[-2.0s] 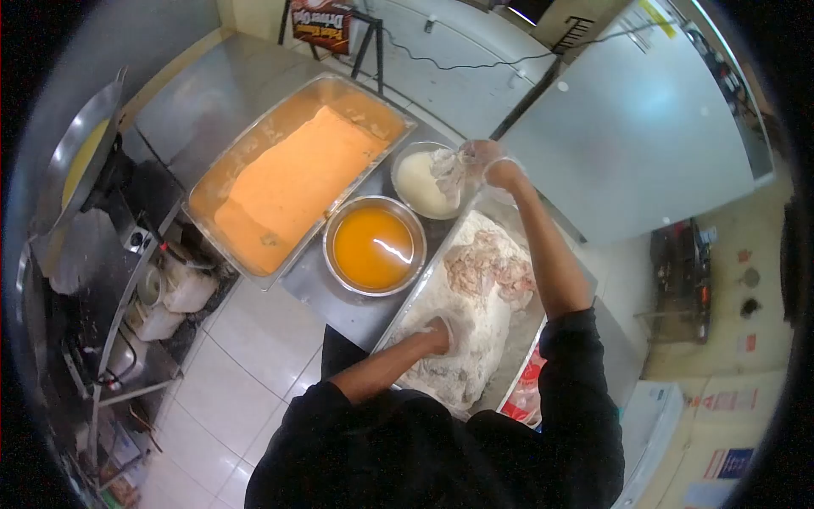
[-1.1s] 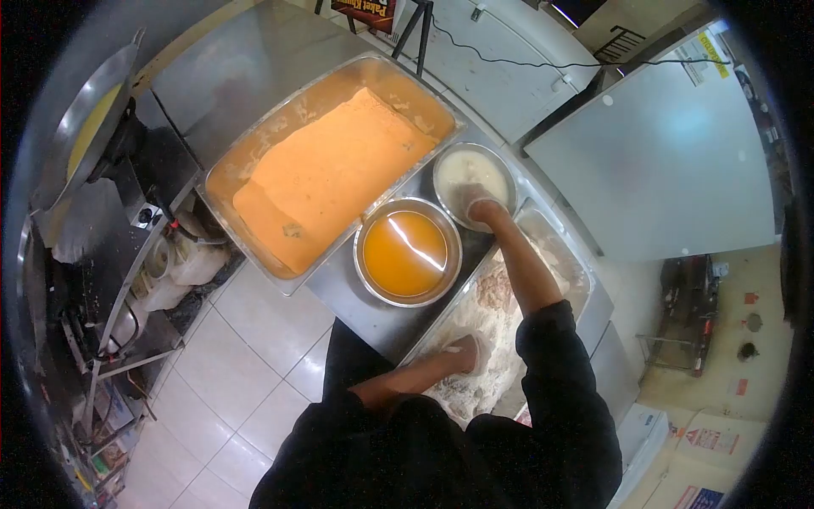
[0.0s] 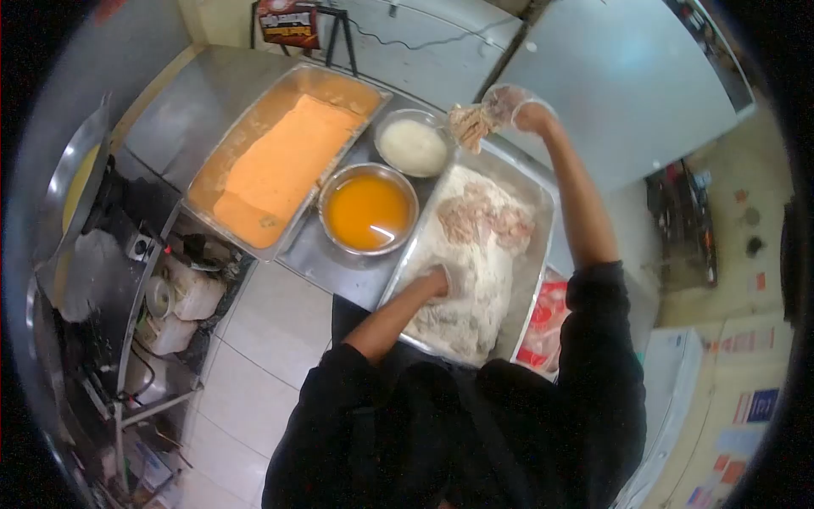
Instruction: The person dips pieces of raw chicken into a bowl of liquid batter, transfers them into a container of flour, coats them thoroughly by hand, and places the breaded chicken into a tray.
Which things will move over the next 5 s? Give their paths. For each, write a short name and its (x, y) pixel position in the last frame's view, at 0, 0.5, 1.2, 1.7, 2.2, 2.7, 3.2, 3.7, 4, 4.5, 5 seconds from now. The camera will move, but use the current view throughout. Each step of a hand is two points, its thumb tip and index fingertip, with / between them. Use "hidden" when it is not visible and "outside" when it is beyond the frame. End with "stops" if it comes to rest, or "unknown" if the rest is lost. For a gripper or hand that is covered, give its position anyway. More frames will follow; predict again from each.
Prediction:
floured raw chicken piece: (468, 126) (515, 224) (507, 235) (507, 235) (507, 235) (507, 235) hidden hidden hidden hidden hidden
floured raw chicken piece: hidden hidden hidden hidden hidden (509, 288) (513, 269) (474, 268) (462, 267) (498, 193) (411, 130)
left hand: (462, 294)/(458, 282) (480, 290)/(481, 275) (443, 277)/(443, 254) (448, 279)/(453, 271) (457, 272)/(459, 267) (461, 274)/(461, 271) (452, 260)/(452, 260) (454, 271)/(460, 265) (455, 277)/(460, 270) (450, 280)/(443, 271) (449, 283)/(440, 278)
right hand: (493, 112)/(491, 104) (530, 219)/(531, 199) (481, 296)/(476, 293) (505, 294)/(501, 278) (482, 324)/(487, 312) (510, 303)/(507, 291) (510, 272)/(515, 254) (481, 276)/(480, 251) (475, 268)/(473, 257) (518, 197)/(516, 183) (438, 116)/(432, 110)

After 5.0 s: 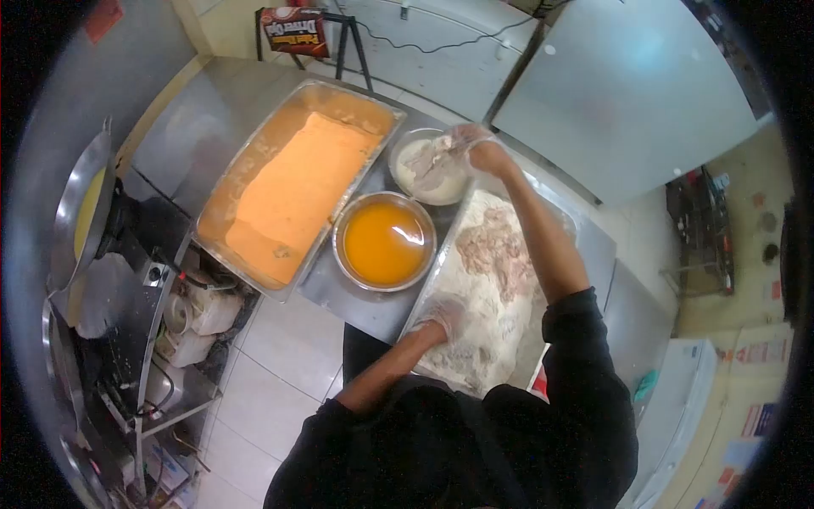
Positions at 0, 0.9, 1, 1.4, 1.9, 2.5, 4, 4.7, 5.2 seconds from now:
floured raw chicken piece: (427, 162) (430, 163) (433, 164) (444, 171) (433, 177) (479, 156) (522, 265) stops
left hand: (467, 317)/(458, 310) (463, 316)/(460, 309) (462, 316)/(460, 308) (465, 316)/(458, 313) (464, 316)/(459, 307) (475, 315)/(463, 306) (505, 328)/(504, 323) (482, 304)/(480, 293) (469, 348)/(450, 334)
right hand: (456, 146)/(449, 139) (444, 171)/(446, 172) (449, 168)/(451, 170) (453, 141)/(457, 138) (433, 167)/(438, 162) (498, 146)/(504, 136) (524, 279)/(543, 259) (496, 324)/(497, 321) (512, 338)/(512, 326)

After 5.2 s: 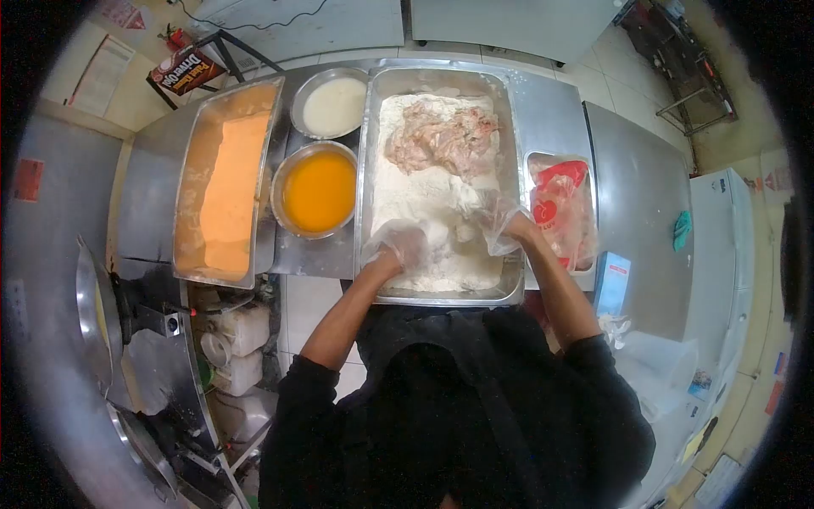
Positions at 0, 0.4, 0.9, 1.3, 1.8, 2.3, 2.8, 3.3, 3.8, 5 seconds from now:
floured raw chicken piece: (471, 202) (466, 209) (458, 210) (426, 213) (463, 179) (436, 120) (306, 106) (328, 102) hidden (324, 111)
left hand: (435, 251)/(413, 245) (425, 224)/(419, 219) (400, 197)/(416, 195) (414, 192)/(432, 194) (422, 192)/(425, 196) (434, 234)/(433, 226) (464, 223)/(463, 211) (429, 218)/(421, 208) (451, 225)/(447, 218) (447, 218)/(444, 210)
right hand: (473, 221)/(471, 209) (462, 221)/(468, 210) (463, 216)/(463, 199) (449, 228)/(438, 203) (469, 189)/(468, 164) (457, 119)/(446, 97) (320, 85)/(316, 80) (339, 94)/(338, 85) (359, 100)/(363, 95) (322, 95)/(321, 86)

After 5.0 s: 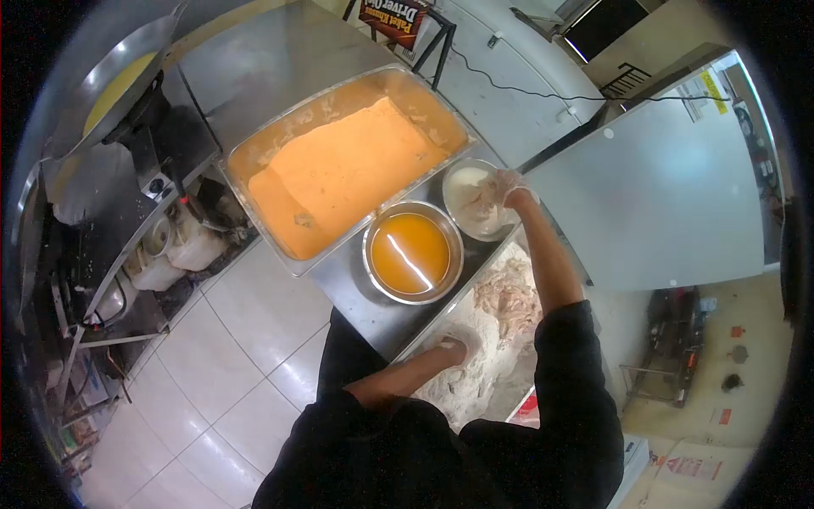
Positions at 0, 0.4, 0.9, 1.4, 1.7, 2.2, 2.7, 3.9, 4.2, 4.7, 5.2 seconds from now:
floured raw chicken piece: (478, 205) (491, 200) (553, 238) (520, 318) (520, 318) (520, 318) (520, 318) hidden hidden hidden hidden
floured raw chicken piece: hidden hidden hidden hidden hidden (509, 379) hidden (502, 383) (494, 380) (493, 382) (506, 381)
left hand: (467, 355)/(467, 345) (461, 354)/(462, 344) (463, 359)/(467, 347) (456, 347)/(453, 333) (439, 354)/(438, 341) (445, 374)/(447, 351) (432, 370)/(430, 347) (500, 359)/(508, 346) (499, 360)/(505, 347) (504, 373)/(506, 360) (498, 363)/(498, 353)
right hand: (490, 193)/(494, 184) (507, 187)/(514, 179) (570, 229)/(577, 221) (519, 335)/(526, 314) (467, 371)/(478, 367) (506, 394)/(513, 376) (494, 392)/(504, 390) (501, 400)/(520, 387) (497, 397)/(517, 378) (494, 392)/(513, 374) (512, 398)/(524, 386)

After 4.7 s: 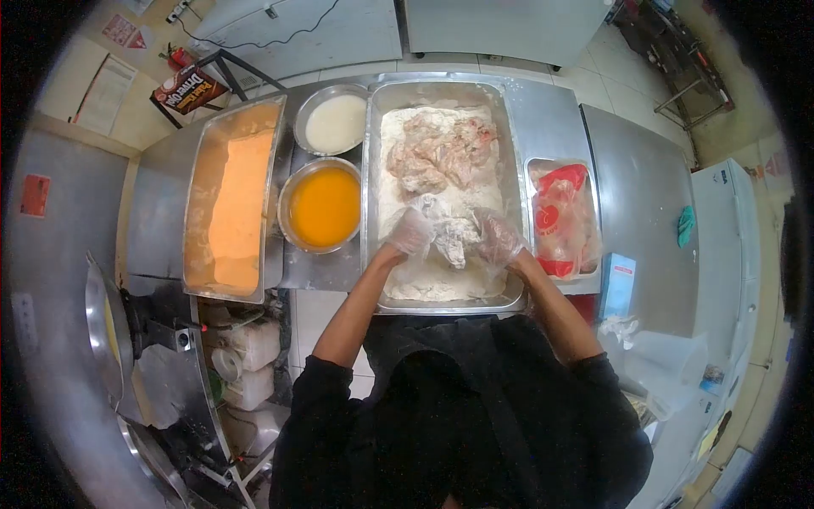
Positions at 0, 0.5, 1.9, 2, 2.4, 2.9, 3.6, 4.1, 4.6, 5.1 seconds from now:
floured raw chicken piece: (455, 237) (469, 223) (335, 119) (343, 120) (350, 119) (345, 121) (339, 122) (349, 117) (331, 110) (324, 86)
left hand: (448, 221)/(445, 208) (444, 217)/(439, 208) (483, 260)/(482, 256) (483, 262)/(482, 258) (484, 270)/(484, 266) (484, 263)/(484, 258) (482, 257)/(483, 251) (480, 255)/(481, 249) (479, 252)/(478, 244) (463, 263)/(461, 250)
right hand: (470, 243)/(474, 211) (488, 234)/(492, 213) (323, 114)/(325, 109) (332, 118)/(334, 112) (333, 122)/(337, 112) (337, 121)/(341, 112) (324, 133)/(326, 125) (331, 125)/(334, 118) (312, 99)/(318, 93) (310, 74)/(318, 63)

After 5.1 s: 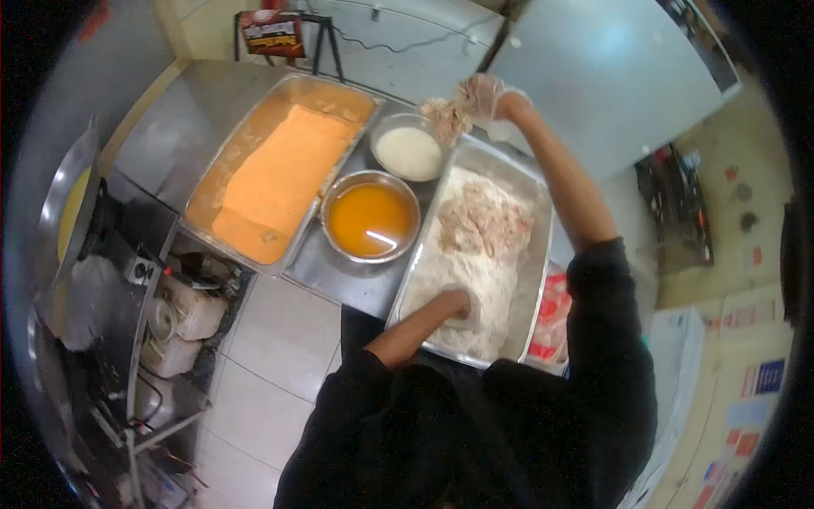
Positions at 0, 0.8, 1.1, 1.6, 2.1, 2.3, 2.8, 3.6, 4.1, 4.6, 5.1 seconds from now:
floured raw chicken piece: (446, 118) (504, 237) (504, 237) (504, 237) (504, 237) (504, 237) (504, 237) (504, 237) hidden hidden hidden
floured raw chicken piece: hidden hidden (482, 291) (510, 291) (512, 295) (505, 296) (473, 292) (489, 294) (536, 212) (411, 134) (411, 145)
left hand: (469, 321)/(468, 310) (445, 315)/(448, 297) (490, 302)/(486, 272) (475, 308)/(469, 292) (472, 301)/(476, 289) (478, 286)/(479, 276) (459, 282)/(460, 282) (482, 287)/(479, 278) (484, 310)/(485, 297) (469, 327)/(475, 313) (456, 328)/(462, 316)
right hand: (463, 106)/(470, 102) (510, 301)/(503, 284) (487, 298)/(488, 279) (512, 289)/(516, 280) (511, 301)/(516, 295) (508, 301)/(511, 294) (489, 307)/(487, 286) (501, 305)/(494, 285) (548, 222)/(536, 189) (424, 136)/(416, 118) (428, 152)/(427, 147)

